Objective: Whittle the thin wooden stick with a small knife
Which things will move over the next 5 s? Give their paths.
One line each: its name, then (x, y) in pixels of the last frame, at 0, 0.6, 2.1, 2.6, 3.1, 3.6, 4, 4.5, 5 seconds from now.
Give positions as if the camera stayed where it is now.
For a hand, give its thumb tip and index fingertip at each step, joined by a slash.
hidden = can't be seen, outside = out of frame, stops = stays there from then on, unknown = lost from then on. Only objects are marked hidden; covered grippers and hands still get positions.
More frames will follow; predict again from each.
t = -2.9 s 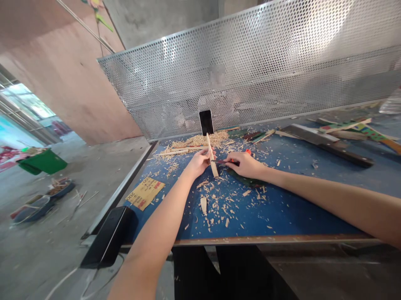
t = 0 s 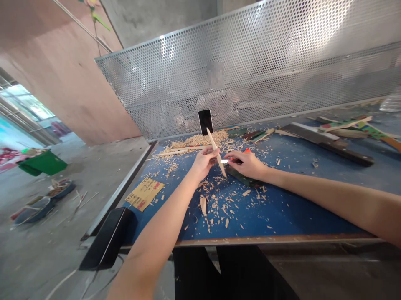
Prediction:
thin pale wooden stick: (217, 153) (219, 153) (218, 152) (217, 157) (211, 159) (212, 162) (212, 165) (214, 167) (207, 167)
small red-handled knife: (229, 161) (229, 168) (229, 172) (225, 164) (224, 162) (223, 164) (222, 166) (223, 169) (221, 171)
left hand: (221, 150)/(217, 150) (224, 151)/(218, 150) (225, 151)/(220, 149) (218, 152)/(218, 150) (216, 149)/(210, 153) (217, 151)/(209, 155) (218, 153)/(208, 156) (218, 153)/(211, 158) (198, 133)/(204, 148)
right hand: (229, 163)/(224, 159) (230, 167)/(225, 163) (231, 170)/(227, 167) (226, 166)/(224, 159) (227, 161)/(227, 163) (226, 164)/(223, 166) (225, 167)/(228, 171) (227, 168)/(227, 172) (228, 172)/(219, 171)

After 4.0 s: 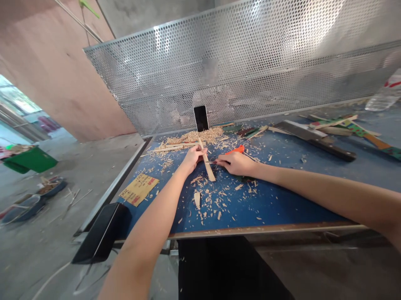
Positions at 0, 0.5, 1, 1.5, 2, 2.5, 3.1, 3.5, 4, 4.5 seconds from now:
thin pale wooden stick: (206, 161) (208, 163) (201, 162) (200, 158) (200, 154) (200, 156) (197, 155) (197, 154) stops
small red-handled knife: (216, 162) (217, 165) (214, 166) (213, 166) (213, 164) (212, 172) (212, 161) (209, 161) (209, 160) (215, 160)
left hand: (212, 150)/(203, 152) (212, 149)/(206, 154) (191, 129)/(198, 144) (194, 129)/(199, 146) (198, 124)/(194, 143) (202, 124)/(199, 142) (195, 124)/(194, 142) (193, 121)/(193, 141) (191, 124)/(193, 139) (192, 127)/(193, 138)
right hand: (218, 163)/(221, 167) (221, 164)/(221, 168) (221, 168)/(213, 167) (222, 170)/(210, 164) (219, 168)/(209, 164) (220, 172)/(214, 172) (218, 165)/(211, 160) (217, 164)/(208, 162) (214, 162)/(208, 164) (216, 164)/(212, 162)

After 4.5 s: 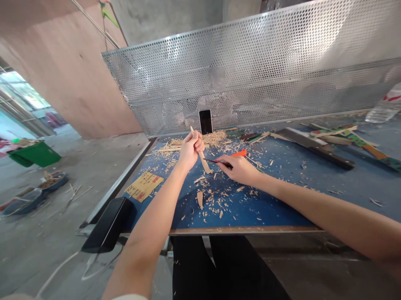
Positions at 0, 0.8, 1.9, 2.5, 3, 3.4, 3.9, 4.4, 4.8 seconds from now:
thin pale wooden stick: (200, 152) (212, 158) (211, 153) (211, 154) (211, 154) (207, 162) stops
small red-handled knife: (218, 162) (220, 159) (221, 157) (225, 155) (225, 155) (221, 155) (220, 157) (219, 157) (220, 162)
left hand: (199, 129)/(199, 139) (203, 134)/(205, 139) (208, 136)/(209, 144) (204, 137)/(200, 151) (205, 135)/(204, 149) (204, 132)/(204, 150) (211, 134)/(211, 147) (211, 134)/(206, 150) (207, 135)/(201, 151)
right hand: (219, 165)/(215, 163) (219, 162)/(219, 165) (221, 162)/(224, 164) (225, 158)/(226, 159) (222, 156)/(224, 157) (223, 156)/(224, 162) (223, 158)/(215, 157) (221, 160)/(213, 158) (224, 165)/(216, 165)

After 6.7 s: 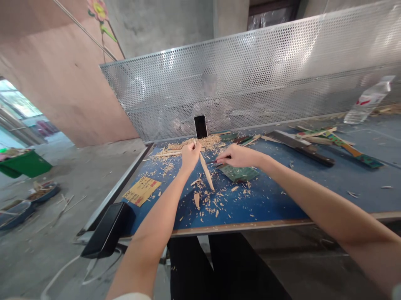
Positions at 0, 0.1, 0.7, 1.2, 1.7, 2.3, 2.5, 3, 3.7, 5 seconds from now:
left hand: (200, 143)/(193, 153) (199, 143)/(193, 154) (199, 143)/(193, 154) (197, 143)/(192, 155) (198, 144)/(192, 154) (197, 145)/(192, 155) (198, 143)/(193, 154) (198, 142)/(193, 153) (200, 143)/(193, 154) (204, 139)/(202, 154)
right hand: (218, 161)/(217, 165) (218, 160)/(213, 164) (213, 162)/(206, 161) (212, 164)/(205, 164) (212, 163)/(214, 171) (213, 161)/(210, 165) (209, 167)/(204, 162) (210, 166)/(206, 167) (211, 165)/(205, 164) (209, 162)/(212, 166)

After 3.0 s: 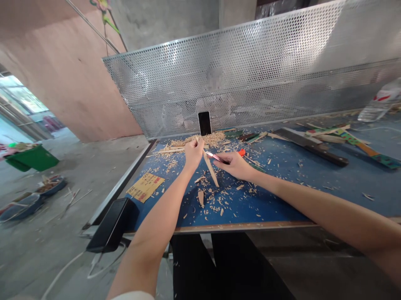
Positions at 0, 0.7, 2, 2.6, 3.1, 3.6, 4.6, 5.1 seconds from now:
small red-handled knife: (216, 157) (218, 156) (220, 152) (222, 153) (221, 152) (222, 159) (220, 173) (215, 172)
left hand: (202, 139)/(197, 150) (204, 139)/(197, 151) (209, 135)/(206, 151) (212, 134)/(206, 151) (211, 134)/(206, 151) (206, 136)/(207, 154) (204, 134)/(204, 151) (206, 134)/(204, 151)
right hand: (215, 163)/(211, 164) (216, 163)/(209, 161) (214, 159)/(216, 163) (216, 159)/(219, 165) (216, 158)/(221, 165) (223, 161)/(220, 164) (225, 172)/(221, 176) (219, 172)/(221, 176)

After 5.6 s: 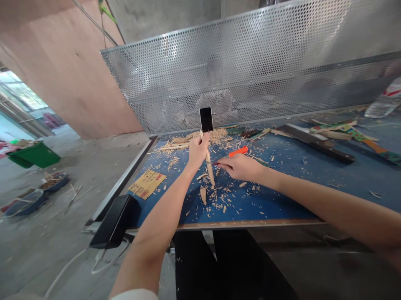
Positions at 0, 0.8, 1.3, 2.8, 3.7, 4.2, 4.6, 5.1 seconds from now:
small red-handled knife: (217, 164) (217, 164) (220, 164) (217, 168) (215, 182) (217, 162) stops
left hand: (210, 131)/(206, 149) (208, 131)/(205, 147) (207, 130)/(206, 146) (201, 128)/(201, 143) (204, 129)/(208, 147) stops
right hand: (220, 165)/(218, 168) (221, 165)/(217, 163) (223, 165)/(220, 167) (221, 169)/(221, 171) (220, 181)/(220, 183) (222, 163)/(217, 162) (220, 164)/(222, 170) (220, 165)/(218, 167)

